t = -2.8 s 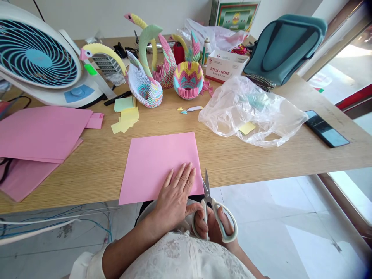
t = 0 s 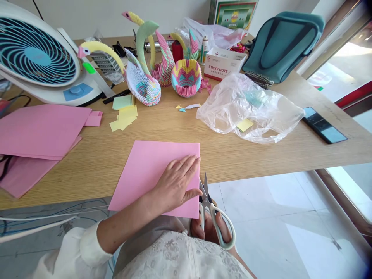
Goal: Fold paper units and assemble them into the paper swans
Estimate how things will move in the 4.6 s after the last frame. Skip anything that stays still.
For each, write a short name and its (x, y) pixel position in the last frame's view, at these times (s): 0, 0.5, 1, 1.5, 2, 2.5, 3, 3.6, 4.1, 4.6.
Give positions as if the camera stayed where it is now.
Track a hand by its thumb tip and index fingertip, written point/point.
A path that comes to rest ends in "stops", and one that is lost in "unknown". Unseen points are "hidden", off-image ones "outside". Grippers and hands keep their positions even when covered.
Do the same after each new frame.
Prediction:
white-handled scissors: hidden hidden (216, 211) (228, 217) (225, 218) (225, 222) (223, 222) (215, 217) (207, 203) (207, 202)
left hand: (204, 198)/(199, 163) (204, 198)/(198, 160) (201, 202)/(200, 160) (199, 211)/(201, 172) (178, 212)/(184, 207) (177, 209)/(183, 204) (177, 209)/(181, 201) (169, 195)/(175, 194) (181, 197)/(188, 188) (200, 184)/(201, 159)

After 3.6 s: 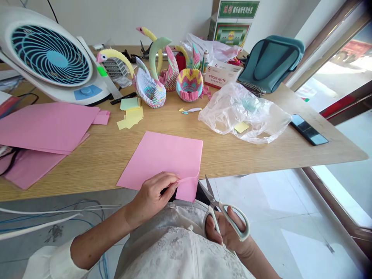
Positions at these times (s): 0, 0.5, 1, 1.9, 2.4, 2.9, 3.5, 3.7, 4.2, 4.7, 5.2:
white-handled scissors: (217, 206) (208, 193) (207, 194) hidden hidden (207, 191) (209, 195) (209, 196) (208, 192) (210, 193) (209, 187)
pink paper sheet: (165, 164) (168, 166) (169, 173) (170, 175) (170, 174) (169, 174) (169, 180) stops
left hand: (176, 184)/(181, 183) (188, 185)/(193, 178) (203, 177)/(203, 155) (210, 184)/(206, 155) (211, 185)/(207, 153) (211, 187)/(206, 154) (212, 194)/(208, 159) (212, 190)/(208, 157) (210, 192)/(208, 158) stops
right hand: (229, 205)/(212, 227) (221, 193)/(201, 206) (218, 194)/(198, 207) unknown

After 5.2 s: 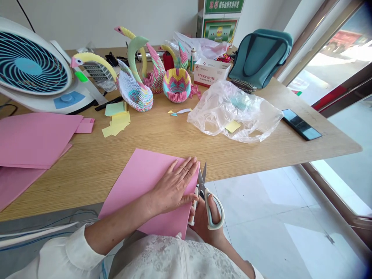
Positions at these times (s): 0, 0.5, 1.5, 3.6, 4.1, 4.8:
white-handled scissors: (203, 192) (213, 197) (190, 136) (185, 131) stops
pink paper sheet: (155, 190) (155, 190) (136, 170) hidden (18, 147) (18, 147)
left hand: (200, 203)/(199, 164) (199, 204)/(199, 165) (128, 170)/(128, 148) unknown
right hand: (210, 195)/(193, 209) (223, 201)/(204, 210) (194, 141)/(198, 139) unknown

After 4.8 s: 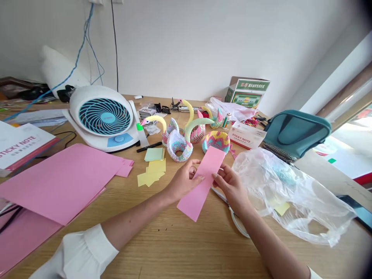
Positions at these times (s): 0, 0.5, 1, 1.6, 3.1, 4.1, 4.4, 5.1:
pink paper strip: (202, 183) (205, 185) (200, 187) (207, 193) (198, 201) stops
left hand: (207, 178)/(202, 164) (196, 169)/(202, 163) (198, 180)/(201, 175) (197, 174)/(196, 170) (200, 184)/(199, 183) (196, 175)/(201, 177) (203, 182)/(200, 188) (202, 183)/(198, 188)
right hand: (212, 173)/(211, 166) (211, 176)/(215, 162) (217, 178)/(212, 174) (209, 179)/(208, 180) (208, 183)/(209, 184) (211, 182)/(210, 186) (211, 182)/(210, 184) (209, 181)/(207, 185)

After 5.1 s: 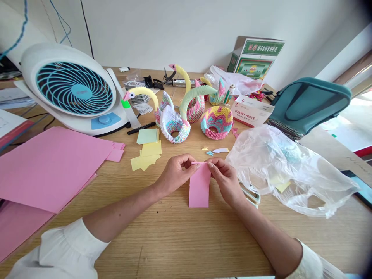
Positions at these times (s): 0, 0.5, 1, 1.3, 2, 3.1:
left hand: (201, 165)/(196, 170) (202, 165)/(198, 171) (200, 166)/(197, 171) (201, 166)/(197, 172) (200, 169)/(197, 175) (198, 158)/(192, 164)

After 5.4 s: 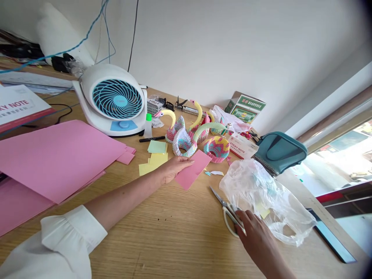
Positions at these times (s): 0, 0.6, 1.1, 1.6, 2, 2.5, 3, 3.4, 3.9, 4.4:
white-handled scissors: (226, 208) (219, 221) (228, 222) (211, 207) (206, 205) (221, 196) (214, 200) (215, 201) (214, 204) (219, 199)
pink paper strip: (193, 170) (193, 169) (192, 168) (192, 166) (194, 168) (196, 174) (189, 181) (190, 180) (188, 182) (188, 189)
left hand: (200, 162)/(197, 165) (199, 164)/(195, 165) (198, 162)/(194, 165) (198, 159)/(195, 163) (198, 159)/(196, 163) (203, 167)/(199, 173) (200, 184)/(195, 183) (200, 184)/(194, 185) (198, 189)/(191, 187) (200, 193)/(193, 190)
right hand: (239, 224)/(235, 217) (237, 238)/(227, 225) (238, 246)/(223, 240) (214, 231)/(198, 219) (219, 209)/(192, 224) (230, 200)/(205, 206) (224, 204)/(197, 213) (224, 206)/(204, 219) (220, 208)/(205, 224) (223, 203)/(210, 218)

